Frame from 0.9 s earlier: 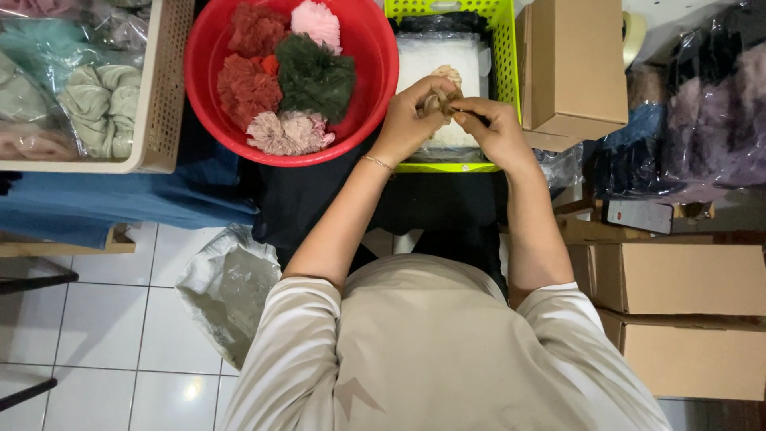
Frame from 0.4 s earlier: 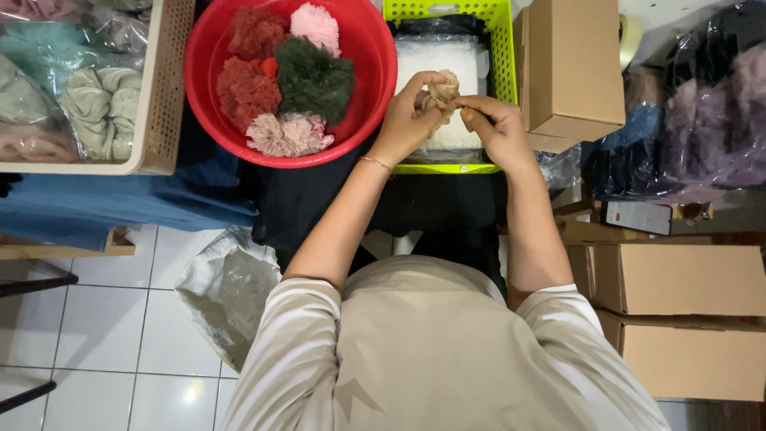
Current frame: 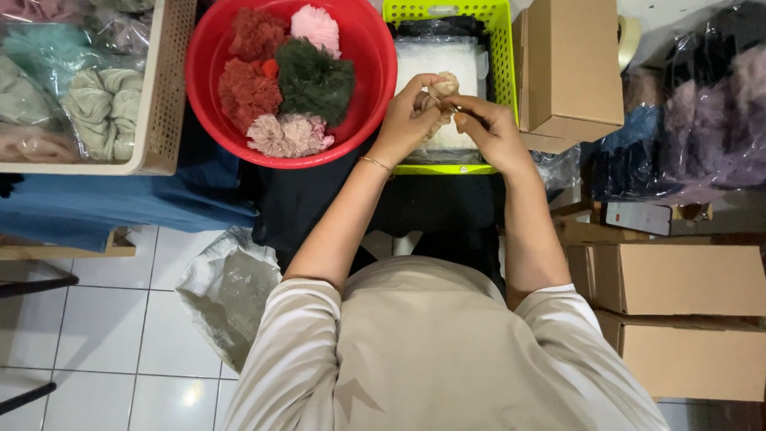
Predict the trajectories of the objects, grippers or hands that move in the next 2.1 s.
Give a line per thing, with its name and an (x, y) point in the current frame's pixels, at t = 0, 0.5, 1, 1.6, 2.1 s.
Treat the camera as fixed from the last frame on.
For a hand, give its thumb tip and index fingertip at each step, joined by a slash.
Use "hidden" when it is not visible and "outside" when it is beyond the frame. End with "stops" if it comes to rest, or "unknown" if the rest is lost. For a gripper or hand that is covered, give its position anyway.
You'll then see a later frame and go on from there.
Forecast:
left hand: (436, 107)/(445, 88) (441, 111)/(447, 98) (441, 100)/(444, 92) (440, 119)/(458, 92) (440, 126)/(464, 93)
right hand: (457, 115)/(447, 96) (471, 106)/(459, 97) (459, 115)/(445, 107) stops

